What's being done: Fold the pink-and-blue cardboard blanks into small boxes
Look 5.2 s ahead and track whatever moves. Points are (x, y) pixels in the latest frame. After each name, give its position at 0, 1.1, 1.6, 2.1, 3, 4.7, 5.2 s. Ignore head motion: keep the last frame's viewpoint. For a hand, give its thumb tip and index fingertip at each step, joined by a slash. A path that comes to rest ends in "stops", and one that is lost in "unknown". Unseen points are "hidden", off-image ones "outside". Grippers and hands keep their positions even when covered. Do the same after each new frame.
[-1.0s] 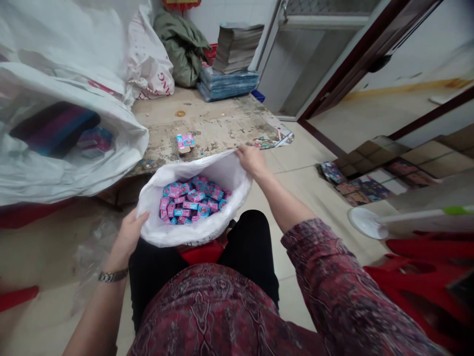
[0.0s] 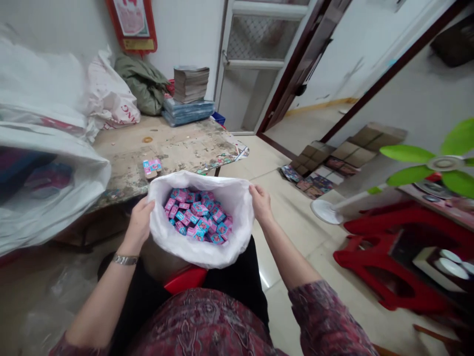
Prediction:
white woven sack of folded boxes: (200, 220) (237, 206) (242, 204) (253, 192) stops
clear plastic bag: (59, 302) hidden hidden hidden hidden (64, 315) (65, 315)
left hand: (160, 201)/(159, 197) (229, 165)/(227, 160) (233, 160)/(232, 161) unknown
right hand: (248, 184)/(249, 193) (304, 212)/(301, 217) (303, 202)/(300, 209) (311, 191)/(307, 197) (296, 201)/(294, 201) (216, 256)/(216, 258) (213, 256)/(214, 260)

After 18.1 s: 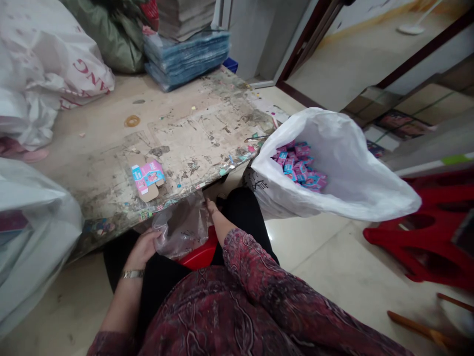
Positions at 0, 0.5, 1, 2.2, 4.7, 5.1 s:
clear plastic bag: (181, 227) (180, 222) (179, 217) (182, 219) (187, 224) (184, 227)

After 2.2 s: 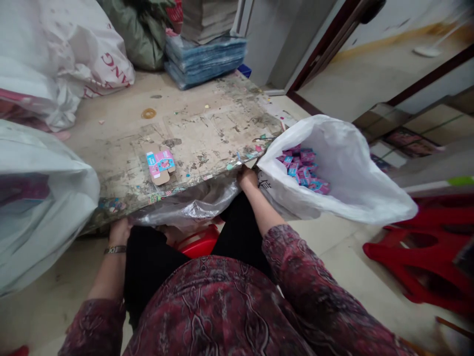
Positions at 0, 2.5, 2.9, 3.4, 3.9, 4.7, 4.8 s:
clear plastic bag: (187, 207) (191, 213) (188, 215) (181, 226) (183, 225) (184, 229) (184, 229)
pink-and-blue cardboard box blank: (161, 164) (161, 164) (161, 164) (161, 164) (161, 166) (170, 187) (175, 192)
left hand: (138, 208)/(134, 206) (166, 216)/(162, 207) (177, 222)/(177, 215) (173, 214)/(178, 208) (181, 220)/(185, 215) (166, 191)/(173, 189) (170, 194)/(177, 192)
right hand: (238, 174)/(235, 169) (212, 219)/(206, 212) (207, 227)/(199, 223) (192, 204)/(181, 196) (165, 185)/(156, 177) (179, 216)/(168, 215) (194, 200)/(183, 197)

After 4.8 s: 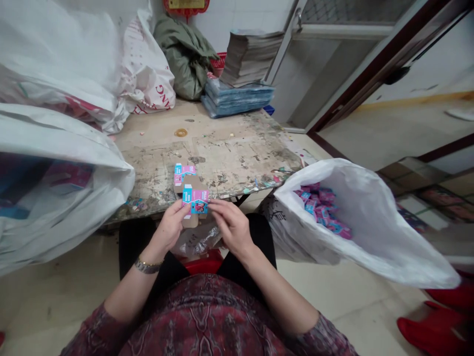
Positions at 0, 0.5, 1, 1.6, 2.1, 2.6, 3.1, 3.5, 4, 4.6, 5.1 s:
pink-and-blue cardboard box blank: (196, 203) (202, 205) (203, 212) (206, 214) (202, 217) (209, 217) (209, 219) (211, 222) (208, 228) (210, 231) (206, 229)
left hand: (193, 203)/(198, 202) (201, 215)/(205, 215) (202, 216)/(206, 216) (205, 223)/(204, 206) (203, 214)/(204, 214) (208, 218)/(208, 216) (209, 216)/(211, 216) (206, 215)/(211, 214) (205, 217)/(212, 216) (207, 221)/(214, 220) (207, 226)/(208, 219)
right hand: (214, 213)/(205, 208) (209, 210)/(206, 204) (209, 212)/(209, 213) (210, 216)/(211, 220) (215, 211)/(218, 203) (212, 217)/(215, 224) (215, 218)/(215, 211) (213, 219)/(212, 210) (213, 227)/(209, 209) (212, 226)/(209, 211) (213, 224)/(207, 218)

